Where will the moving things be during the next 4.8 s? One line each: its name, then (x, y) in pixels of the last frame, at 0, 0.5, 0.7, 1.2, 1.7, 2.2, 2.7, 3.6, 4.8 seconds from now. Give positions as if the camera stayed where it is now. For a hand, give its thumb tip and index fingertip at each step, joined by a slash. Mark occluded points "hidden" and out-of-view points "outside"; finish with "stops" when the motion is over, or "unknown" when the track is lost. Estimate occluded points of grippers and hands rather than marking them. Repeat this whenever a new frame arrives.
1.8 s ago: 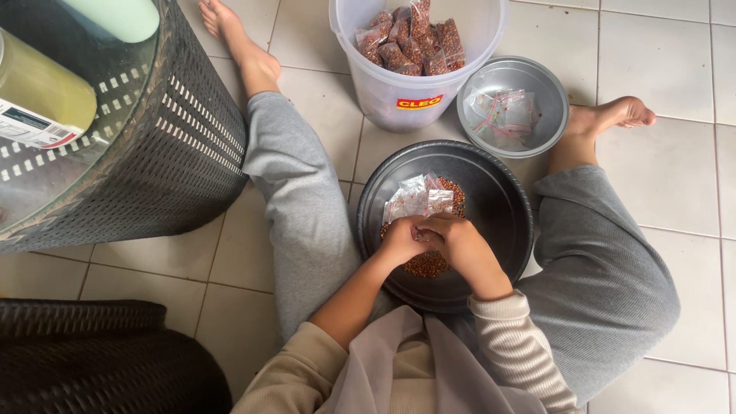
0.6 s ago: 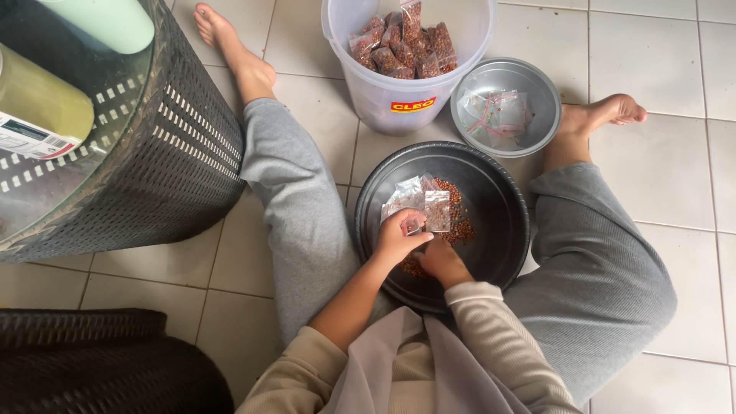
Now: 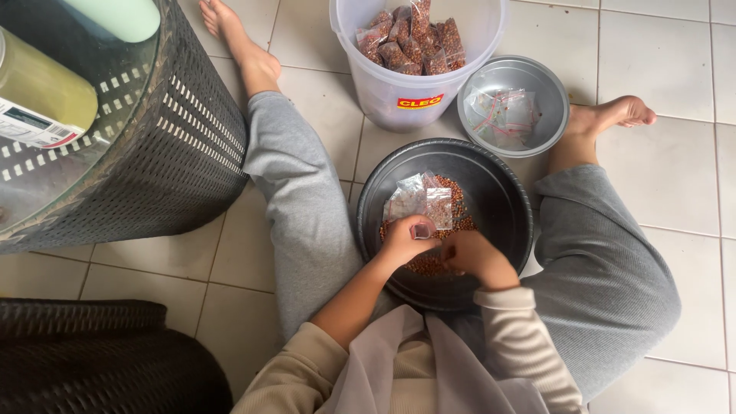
small clear bag of beans: (421, 231) (426, 239) (428, 239) (427, 239) (426, 240) (425, 237) (407, 222) (426, 234) (424, 238)
left hand: (439, 243)/(435, 230) (443, 254)/(430, 242) (443, 252)/(430, 243) (442, 255)/(431, 243) (440, 253)/(431, 244) (440, 251)/(430, 243) (431, 224)/(421, 215) (441, 245)/(433, 235) (442, 248)/(427, 243)
right hand: (445, 265)/(444, 261) (431, 238)/(428, 232) (429, 239)/(427, 232) (431, 238)/(429, 235) (429, 240)/(426, 238) (430, 237)/(423, 236) (393, 258)/(404, 243) (445, 245)/(438, 236) (428, 239)/(421, 235)

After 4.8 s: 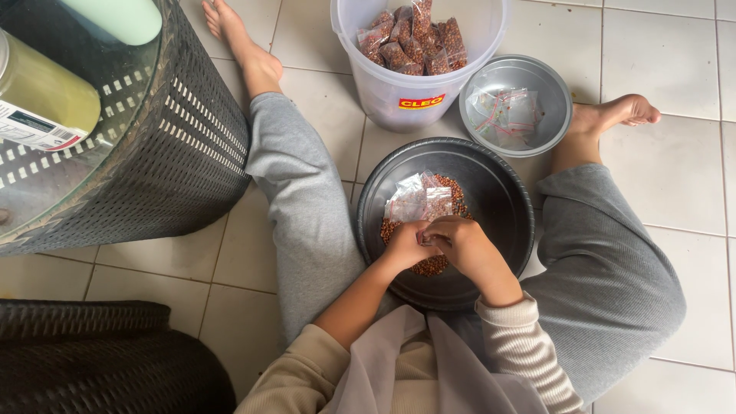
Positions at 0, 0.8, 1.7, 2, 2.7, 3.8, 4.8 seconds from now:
small clear bag of beans: (425, 238) (407, 223) (422, 231) (428, 239) (428, 242) (419, 229) (429, 237)
left hand: (444, 248)/(428, 243) (427, 223)/(418, 212) (440, 240)/(434, 228) (445, 248)/(439, 240) (447, 257)/(436, 250) (437, 230)/(428, 220) (445, 245)/(439, 233)
right hand: (430, 239)/(422, 235) (441, 203)/(434, 193) (452, 250)/(449, 246) (433, 237)/(429, 236) (432, 243)/(433, 244) (412, 259)/(418, 252) (439, 234)/(433, 232)

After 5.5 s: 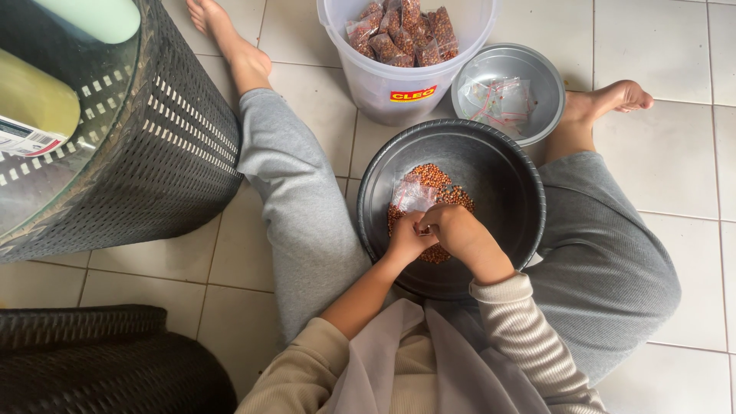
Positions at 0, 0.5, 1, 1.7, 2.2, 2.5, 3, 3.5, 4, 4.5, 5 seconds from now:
small clear bag of beans: (423, 229) (419, 222) (419, 224) (424, 230) (425, 228) (430, 231) (434, 227) (448, 198) (433, 15) stops
small clear zip bag: hidden hidden hidden hidden hidden hidden hidden (419, 215) (419, 215) (415, 214) (436, 214)
left hand: (437, 234)/(425, 234) (438, 230)/(432, 216) (438, 231)/(431, 217) (444, 239)/(439, 224) (441, 237)/(435, 229) (450, 241)/(445, 229) (438, 221)/(436, 217) (417, 203)/(420, 190) (399, 195)/(408, 190) (393, 198)/(400, 194) (428, 210)/(433, 194)
right hand: (428, 229)/(421, 231) (453, 237)/(463, 228) (445, 246)/(440, 246) (435, 229)/(429, 228) (432, 228)/(431, 225) (444, 233)/(433, 221) (450, 223)/(452, 218) (451, 192)/(446, 191) (468, 111)/(468, 107) (428, 218)/(428, 218) (442, 227)/(442, 226)

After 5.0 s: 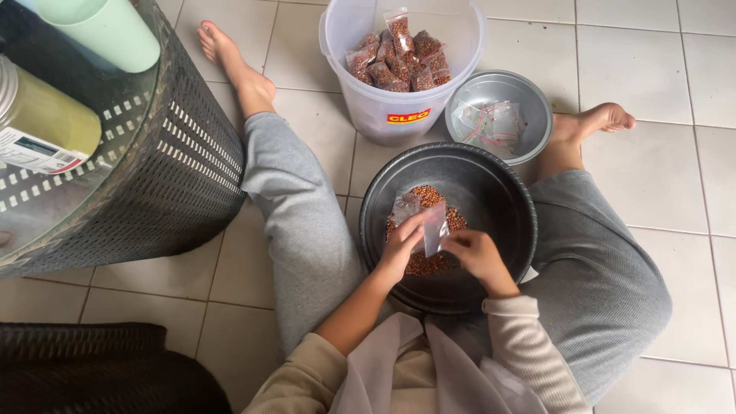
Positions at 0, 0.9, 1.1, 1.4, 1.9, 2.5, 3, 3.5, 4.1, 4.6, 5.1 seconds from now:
small clear zip bag: (435, 229) (426, 230) (426, 236) (427, 241) (419, 239) (380, 224) (376, 223) (381, 228) (392, 228) (389, 229) (414, 241)
empty clear zip bag: (406, 208) (406, 208) (406, 208) (406, 208) (406, 208) (403, 214) (442, 197) (465, 195) stops
empty clear zip bag: hidden hidden hidden hidden hidden (408, 240) (408, 240) (411, 243) (448, 211) stops
left hand: (427, 225)/(432, 210) (431, 241)/(423, 223) (435, 240)/(427, 238) (432, 243)/(431, 241) (425, 240)/(426, 235) (393, 215)/(387, 213) (385, 215)/(382, 212) (394, 219)/(382, 212) (416, 225)/(404, 220) (408, 223)/(398, 217) (429, 244)/(426, 235)
right hand: (441, 242)/(441, 242) (441, 242)/(445, 240) (439, 245)/(442, 245) (430, 254)/(435, 254) (440, 248)/(433, 247) (408, 238)/(416, 190) (448, 210)/(452, 200) (421, 227)/(430, 196) (470, 219)/(489, 191) (397, 251)/(397, 250) (437, 257)/(432, 252)

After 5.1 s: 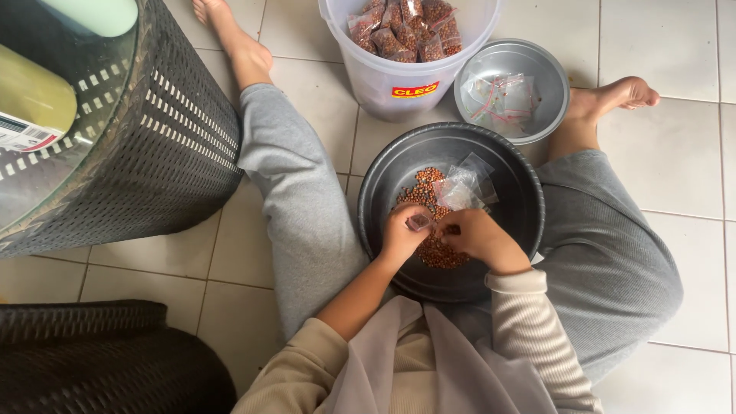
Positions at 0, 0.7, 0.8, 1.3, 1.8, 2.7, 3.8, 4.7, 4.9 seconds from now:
left hand: (434, 225)/(431, 216) (437, 232)/(435, 218) (439, 237)/(434, 217) (439, 221)/(428, 204) (433, 223)/(426, 215) (433, 234)/(429, 233) (437, 225)/(427, 213) (441, 239)/(433, 240) (441, 239)/(433, 240)
right hand: (442, 239)/(438, 233) (428, 234)/(423, 224) (427, 239)/(423, 228) (419, 257)/(443, 241) (441, 250)/(435, 245) (424, 236)/(419, 227) (439, 245)/(437, 246) (432, 235)/(424, 233) (431, 235)/(423, 231)

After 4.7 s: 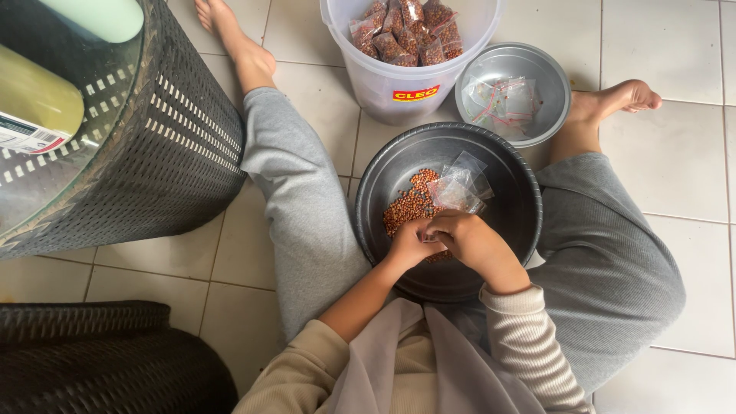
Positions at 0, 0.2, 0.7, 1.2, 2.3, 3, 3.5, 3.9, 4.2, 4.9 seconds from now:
small clear zip bag: (427, 236) (427, 236) (425, 235) (402, 219) (426, 233) (428, 232) (421, 227) (393, 219) (395, 218) (406, 223)
left hand: (442, 241)/(434, 241) (442, 240)/(433, 242) (439, 233)/(436, 235) (426, 215)/(414, 206) (447, 242)/(439, 226) (441, 242)/(438, 227) (442, 232)/(433, 215) (415, 212)/(401, 208) (419, 211)/(404, 206) (427, 220)/(418, 214)
right hand: (433, 236)/(425, 235) (431, 236)/(424, 233) (425, 240)/(420, 233) (410, 246)/(434, 227) (438, 232)/(426, 229) (432, 234)/(425, 230) (439, 184)/(433, 179) (397, 224)/(393, 210) (427, 245)/(438, 234) (445, 250)/(441, 251)

